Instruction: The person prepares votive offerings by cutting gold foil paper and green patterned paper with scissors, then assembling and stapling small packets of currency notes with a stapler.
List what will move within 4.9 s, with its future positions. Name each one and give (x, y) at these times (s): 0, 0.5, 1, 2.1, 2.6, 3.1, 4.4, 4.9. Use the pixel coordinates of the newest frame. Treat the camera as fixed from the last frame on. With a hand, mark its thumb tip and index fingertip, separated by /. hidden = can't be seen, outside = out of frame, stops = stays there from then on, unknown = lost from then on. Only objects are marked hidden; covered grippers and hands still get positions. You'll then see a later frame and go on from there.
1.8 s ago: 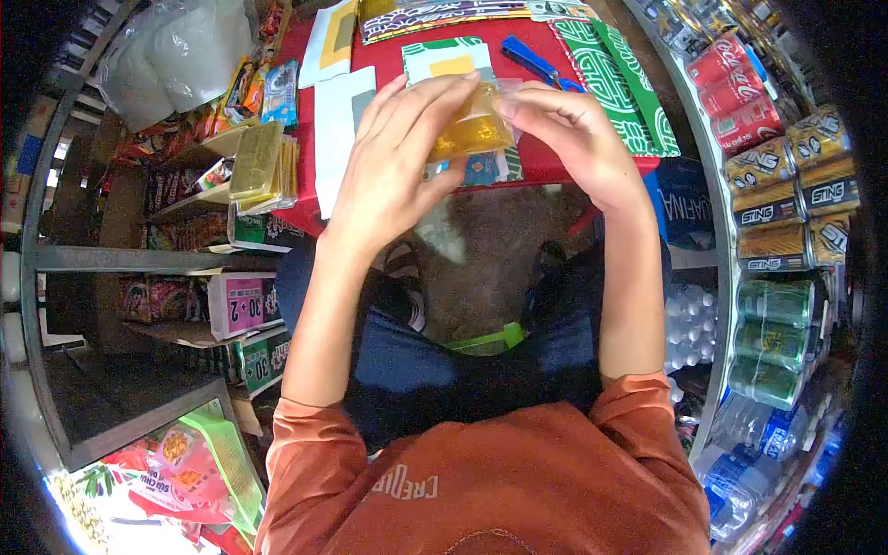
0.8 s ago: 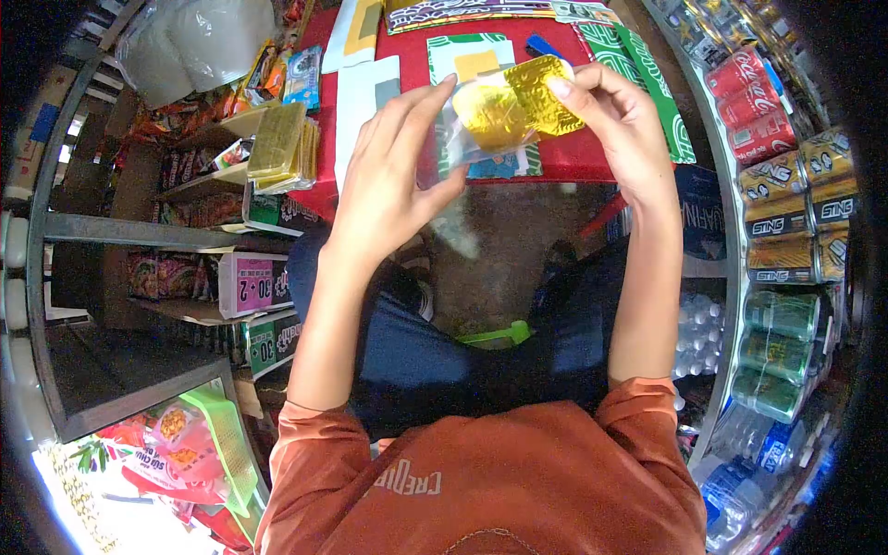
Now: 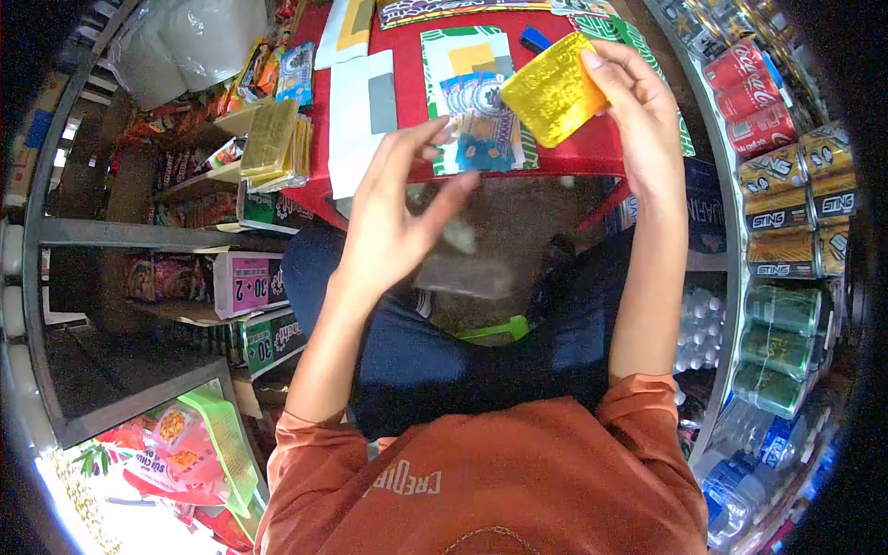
gold foil card: (555, 90) (494, 95) (446, 115) (467, 245) (500, 257) (498, 245) (489, 194) (487, 194)
clear plastic wrapper: (463, 276) (433, 283) (402, 290) hidden hidden hidden hidden hidden
left hand: (466, 187)/(447, 126) (467, 104)/(475, 122) (384, 91)/(470, 81) (411, 205)/(476, 204) (443, 186)/(471, 186) (439, 163)/(470, 174) (448, 162)/(472, 175) (439, 178)/(453, 183)
right hand: (591, 57)/(579, 45) (512, 145)/(487, 56) (453, 165)/(444, 74) (509, 288)/(499, 275) (554, 285)/(549, 271) (552, 271)/(548, 260) (525, 208)/(522, 197) (523, 211)/(522, 199)

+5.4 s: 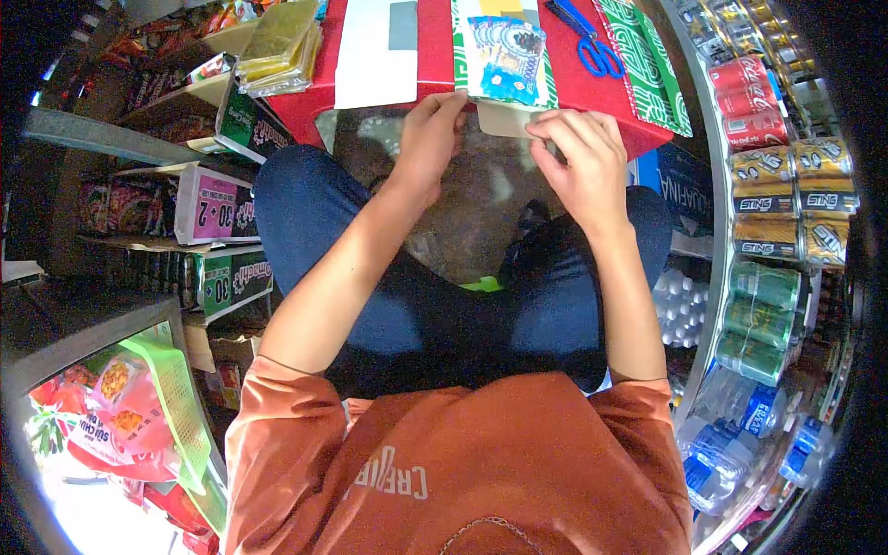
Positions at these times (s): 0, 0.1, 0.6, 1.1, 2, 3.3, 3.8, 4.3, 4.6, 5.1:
gold foil card: (505, 119) (503, 115) (517, 90) (509, 84) (505, 86) (512, 88) (518, 87) (527, 94) stops
left hand: (462, 94)/(470, 101) (462, 94)/(470, 102) (463, 95)/(473, 110) (462, 93)/(474, 111) (496, 91)/(512, 102) (499, 86)/(514, 110) (502, 92)/(503, 119) (485, 85)/(488, 113) (484, 87)/(480, 116) (484, 87)/(488, 117)
right hand: (541, 145)/(540, 131) (538, 141)/(541, 128) (537, 91)/(537, 61) (515, 80)/(513, 60) (515, 83)/(507, 52) (500, 36)/(489, 17) (545, 124)/(531, 98) (554, 128)/(542, 105) (550, 126)/(532, 102) (549, 129)/(532, 101)

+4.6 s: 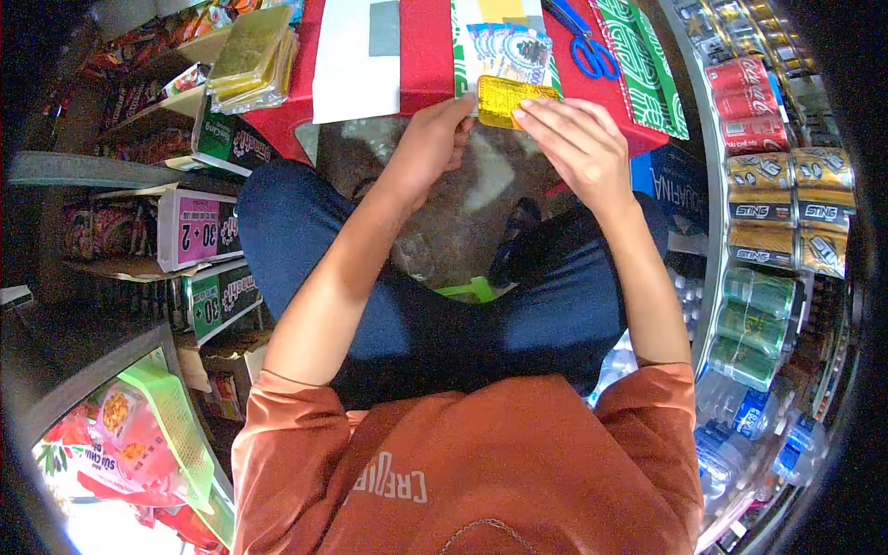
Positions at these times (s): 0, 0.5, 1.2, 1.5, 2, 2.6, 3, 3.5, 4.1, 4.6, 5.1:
gold foil card: (516, 104) (519, 105) (517, 105) (516, 105) (512, 107) (513, 103) (512, 101) (512, 104) (513, 105) (513, 107) (520, 153)
green patterned paper packet with notes: (504, 47) (506, 47) (504, 48) (505, 48) (506, 49) (507, 48) (506, 48) (506, 48) (509, 47) (509, 53) (509, 83)
left hand: (472, 96)/(468, 128) (472, 96)/(476, 127) (472, 97)/(475, 129) (473, 97)/(476, 129) (473, 95)/(476, 128) (471, 98)/(477, 128) (471, 99)/(476, 131) (472, 97)/(473, 128) (478, 97)/(485, 122) (490, 107)/(493, 129) (517, 139)/(520, 152)
right hand: (543, 138)/(524, 113) (542, 139)/(523, 112) (534, 142)/(521, 111) (533, 142)/(519, 113) (520, 138)/(515, 104) (509, 136)/(513, 80) (511, 134)/(512, 86) (521, 136)/(503, 99) (527, 127)/(502, 96) (554, 133)/(586, 114) (539, 136)/(526, 126)

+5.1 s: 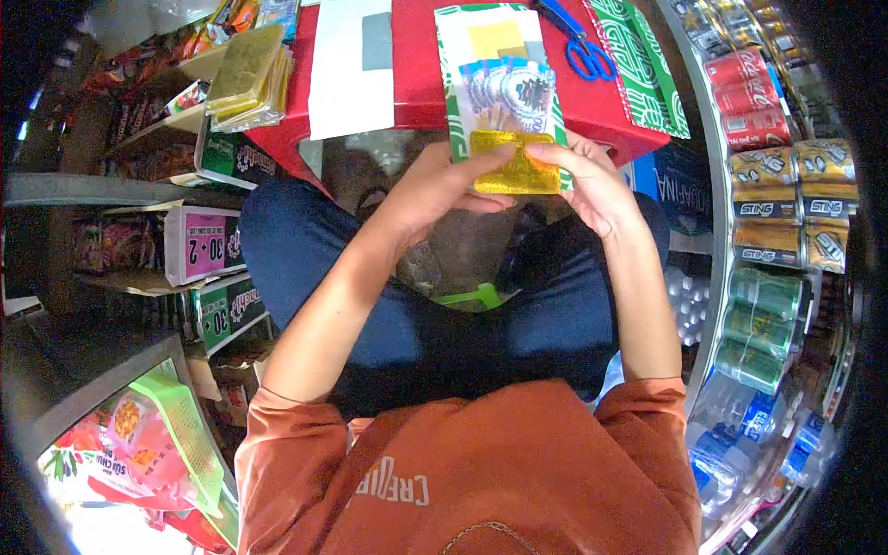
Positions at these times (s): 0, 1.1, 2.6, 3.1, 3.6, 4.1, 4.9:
gold foil card: (515, 162) (514, 63) (500, 48) (504, 50) (505, 49) (516, 58) (524, 69)
green patterned paper packet with notes: (501, 92) (574, 19) (467, 6) (463, 5) (467, 5) (476, 10) (495, 14)
blue stapler: (559, 18) (559, 18) (559, 18) (558, 8) (584, 103) (545, 99) (547, 89)
left hand: (510, 149)/(515, 161) (506, 69)/(493, 60) (483, 28)/(482, 23) (482, 31)/(481, 27) (484, 30)/(487, 30) (492, 37)/(495, 35) (526, 43)/(525, 52)
right hand: (534, 144)/(521, 134) (552, 36)/(548, 18) outside (556, 13)/(571, 6) (593, 88)/(561, 95) (555, 75)/(523, 86) (549, 64)/(533, 70)

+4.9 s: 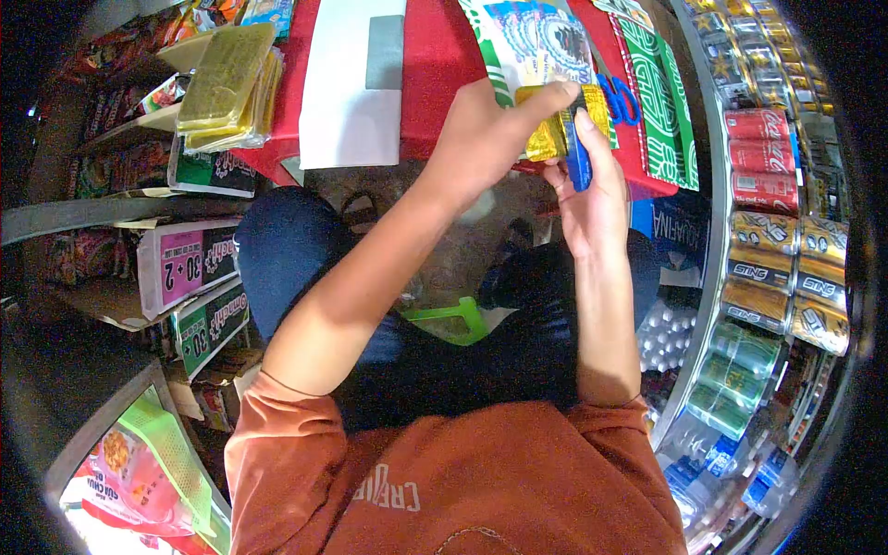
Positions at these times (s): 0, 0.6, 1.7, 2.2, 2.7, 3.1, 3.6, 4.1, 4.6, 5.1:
gold foil card: (559, 121) (570, 128) (557, 33) (519, 69) (500, 66) (487, 64) (471, 59) stops
green patterned paper packet with notes: (538, 49) (556, 55) outside (551, 185) (542, 176) (541, 173) (517, 143) (515, 142) (519, 151) (525, 158)
blue stapler: (576, 142) (583, 149) (691, 174) (712, 187) (667, 145) (584, 38) (536, 53) (520, 54) (520, 55) (530, 56)
left hand: (571, 96)/(561, 97) (584, 105)/(574, 102) (530, 39)/(523, 23) (476, 111)/(523, 83) (450, 128)/(504, 86) (459, 128)/(499, 82) (456, 116)/(471, 74) (459, 116)/(473, 72) (455, 117)/(475, 76) (467, 121)/(480, 78)
right hand: (586, 118)/(564, 116) (589, 124)/(568, 119) (703, 160)/(688, 151) (721, 178)/(709, 168) (672, 144)/(664, 126) (581, 51)/(579, 40) (536, 58)/(544, 55) (519, 62)/(528, 59) (518, 60)/(528, 57) (529, 56)/(535, 56)

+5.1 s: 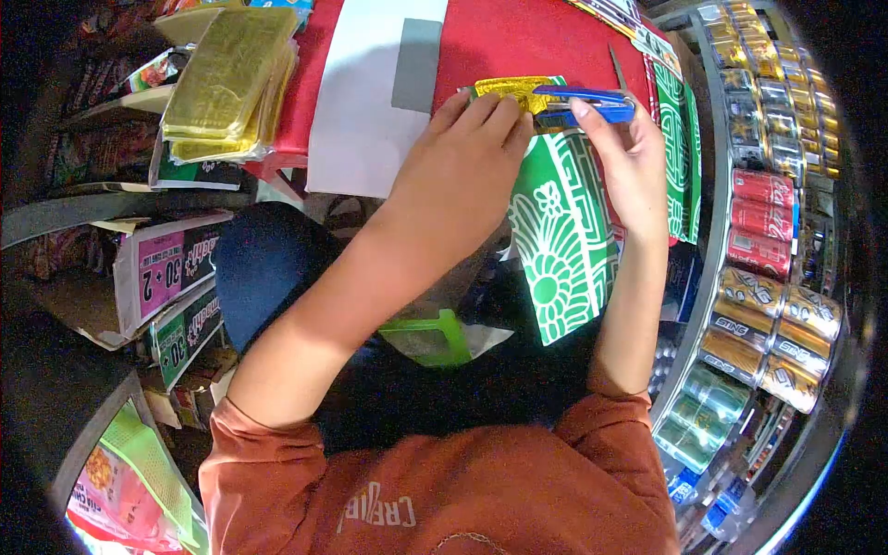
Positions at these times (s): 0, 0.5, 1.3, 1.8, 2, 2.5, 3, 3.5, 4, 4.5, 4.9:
gold foil card: (515, 100) (514, 101) (513, 101) (512, 102) (512, 102) (514, 102) (514, 102) (525, 104) (527, 123) (539, 109) (556, 89)
green patterned paper packet with notes: (555, 215) (552, 211) (548, 212) (547, 213) (547, 213) (549, 214) (547, 218) (557, 216) (551, 227) (619, 252) (685, 143)
blue stapler: (583, 107) (570, 106) (561, 108) (566, 108) (560, 107) (569, 108) (567, 106) (623, 106) (612, 114) (643, 155) hidden
left hand: (501, 163)/(523, 118) (496, 164)/(510, 114) (497, 175)/(511, 119) (496, 173)/(509, 119) (498, 176)/(508, 120) (501, 180)/(514, 118) (479, 190)/(521, 119) (490, 192)/(538, 137) (487, 178)/(519, 147) (562, 196)/(572, 159) (678, 91)/(599, 36)
right hand: (579, 104)/(582, 102) (562, 108)/(573, 106) (551, 112)/(570, 108) (558, 112)/(568, 111) (550, 112)/(571, 107) (558, 113)/(572, 114) (556, 110)/(572, 110) (624, 114)/(631, 106) (614, 115)/(617, 98) (683, 143)/(678, 107) (771, 181)/(708, 132)

